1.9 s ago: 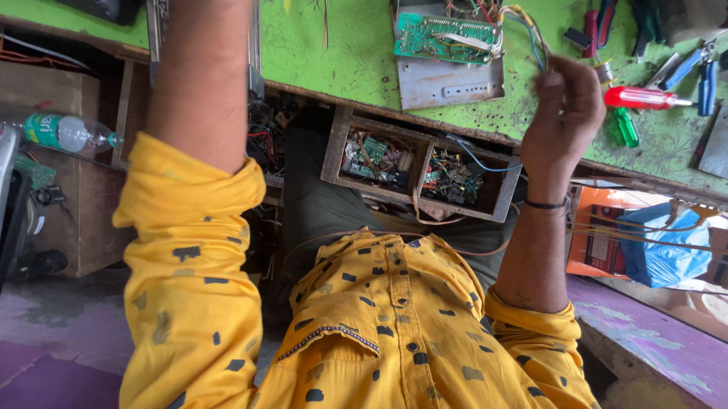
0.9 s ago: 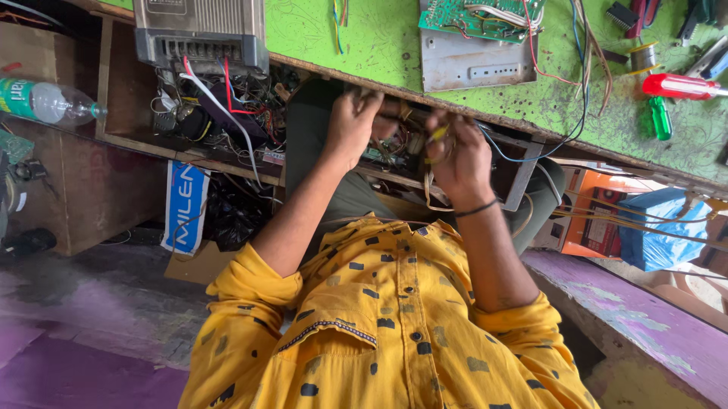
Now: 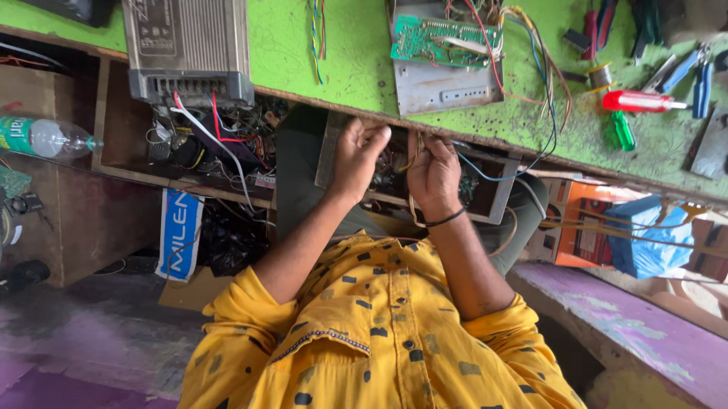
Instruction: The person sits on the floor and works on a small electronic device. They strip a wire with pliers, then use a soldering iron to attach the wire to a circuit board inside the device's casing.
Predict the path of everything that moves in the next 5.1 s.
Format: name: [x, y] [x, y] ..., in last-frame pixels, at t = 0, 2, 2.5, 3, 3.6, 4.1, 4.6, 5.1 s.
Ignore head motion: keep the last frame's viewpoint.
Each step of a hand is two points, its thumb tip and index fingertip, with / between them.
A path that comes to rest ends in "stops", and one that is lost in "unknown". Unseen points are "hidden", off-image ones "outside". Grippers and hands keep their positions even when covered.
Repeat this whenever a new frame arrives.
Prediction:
red and blue wire stripper pliers: [605, 20] hidden outside [474, 303] [368, 94] [367, 102] [363, 94] [361, 91]
long orange wire: [323, 25] [351, 8] [337, 19] [340, 3] [328, 20] [327, 25] [332, 17] [338, 14]
short red wire: [493, 59] [341, 165] [325, 156] [302, 168] [279, 173] [287, 179] [275, 172] [274, 171]
left hand: [397, 121]/[397, 114] [335, 64]/[348, 62] [341, 55]/[357, 51] [332, 63]/[339, 54] [332, 77]/[331, 74] [331, 84]/[328, 85] [325, 78]/[330, 80] [332, 86]/[335, 83]

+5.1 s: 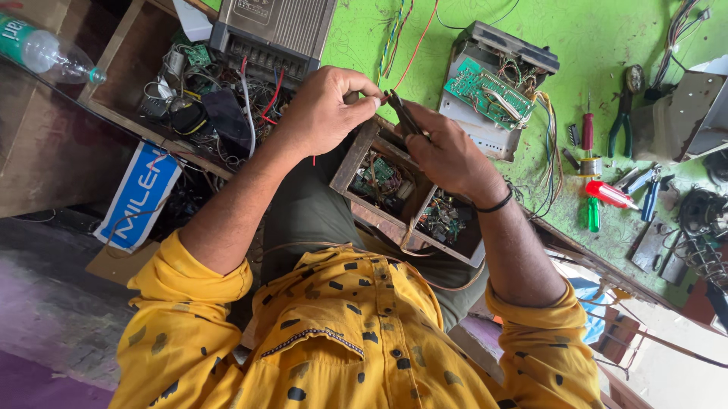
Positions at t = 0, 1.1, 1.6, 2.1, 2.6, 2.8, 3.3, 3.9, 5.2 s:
red and blue wire stripper pliers: [404, 116] [396, 119] [392, 114] [394, 116] [395, 114] [401, 138] [478, 254] [388, 207] [411, 238]
long orange wire: [417, 45] [409, 42] [407, 41] [409, 40] [409, 33] [412, 75] stops
short red wire: [314, 160] [310, 156] [312, 161] [316, 159] [316, 156] [304, 175] hidden hidden hidden
left hand: [379, 103]/[379, 101] [367, 97]/[375, 103] [370, 99]/[368, 108] [369, 98]/[375, 102] [359, 96]/[367, 99] [351, 121]/[365, 119] [428, 237]/[426, 235] [370, 177]/[368, 172] [418, 210]/[411, 209]
right hand: [413, 142]/[393, 108] [389, 145]/[397, 128] [411, 123]/[411, 156] [408, 123]/[405, 157] [407, 119]/[404, 157] [408, 166]/[405, 167] [445, 233]/[454, 231] [378, 231]/[405, 192] [400, 247]/[405, 244]

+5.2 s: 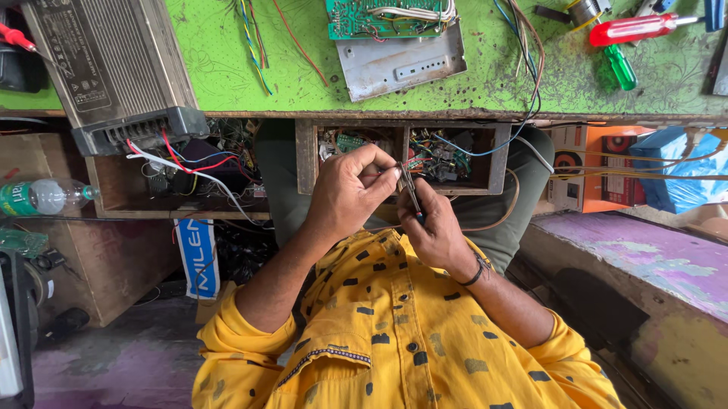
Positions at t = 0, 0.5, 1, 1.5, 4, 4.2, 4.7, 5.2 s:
red and blue wire stripper pliers: [413, 198] [418, 197] [441, 182] [647, 89] outside stops
small round flux tin: hidden hidden hidden hidden [520, 7] [491, 73] [496, 64] [496, 64]
short red wire: hidden [418, 156] [436, 141] hidden hidden hidden hidden hidden
left hand: [396, 172]/[390, 174] [397, 172]/[397, 175] [410, 163]/[417, 156] [397, 218]/[412, 202] [364, 184]/[366, 179] [374, 182]/[378, 181] [426, 198]/[429, 190] [418, 198]/[416, 196]
right hand: [406, 211]/[409, 207] [408, 227]/[404, 215] [428, 203]/[432, 192] [601, 122]/[612, 116] [491, 74]/[493, 13] [488, 105]/[491, 52] [447, 187]/[450, 179] [430, 197]/[423, 190]

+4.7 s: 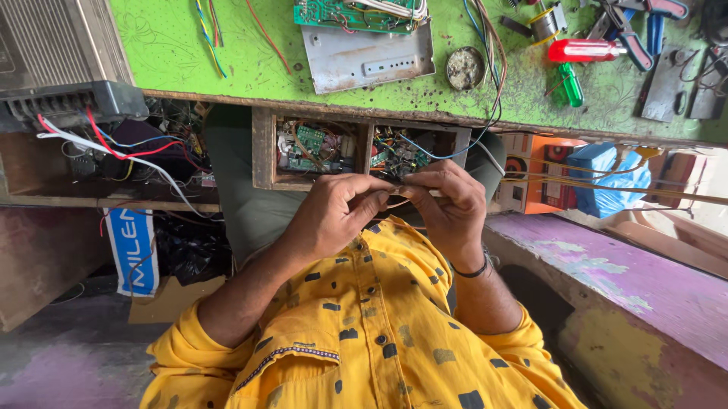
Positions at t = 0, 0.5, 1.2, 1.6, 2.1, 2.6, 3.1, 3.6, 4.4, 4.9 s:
left hand: [388, 198]/[391, 190] [380, 198]/[378, 195] [374, 197]/[377, 194] [376, 198]/[378, 197] [380, 201]/[382, 203] [380, 207]/[383, 207] [376, 201]/[383, 199] [380, 206]/[386, 202] [342, 192]/[334, 191] [436, 94]/[425, 86]
right hand: [408, 188]/[412, 180] [391, 197]/[385, 190] [400, 188]/[392, 176] [394, 196]/[384, 190] [398, 189]/[394, 177] [389, 197]/[385, 196] [390, 200]/[384, 193] [389, 191]/[388, 192] [693, 173]/[688, 175] [700, 282]/[702, 279]

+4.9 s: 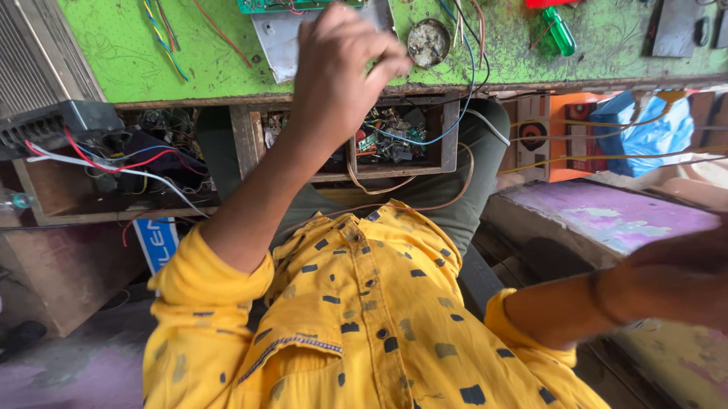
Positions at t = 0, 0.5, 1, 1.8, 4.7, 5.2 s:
blue soldering iron: hidden [506, 120] [501, 112] [577, 127] [441, 67] [438, 67]
left hand: [409, 65]/[396, 59] [423, 35]/[412, 41] [427, 39]/[418, 46] [407, 66]/[397, 62] outside/[330, 2] unknown
right hand: outside [506, 129]/[529, 123] [503, 119]/[518, 115] [596, 170]/[622, 153] [439, 98]/[462, 83] [440, 98]/[462, 83]

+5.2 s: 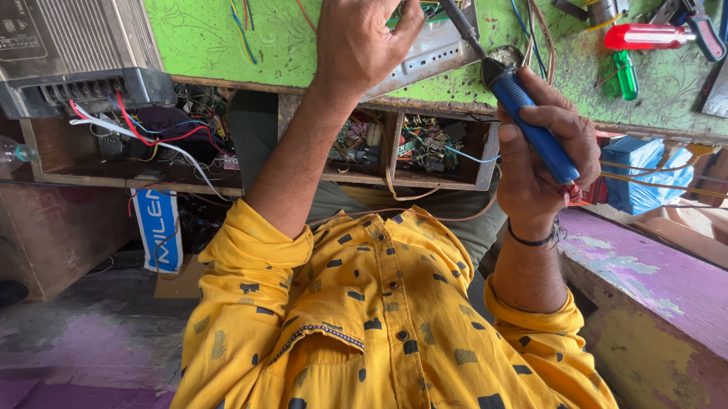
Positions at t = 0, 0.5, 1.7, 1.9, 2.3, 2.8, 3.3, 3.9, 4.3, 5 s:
blue soldering iron: [511, 92] [504, 92] [500, 95] stops
right hand: [506, 122]/[530, 112] [496, 123]/[515, 112] [486, 125]/[505, 116] [486, 126]/[502, 118] [484, 127]/[500, 121] [486, 127]/[499, 118] [487, 128]/[498, 120] [482, 129]/[496, 121] [486, 127]/[501, 118] [486, 124]/[503, 114]

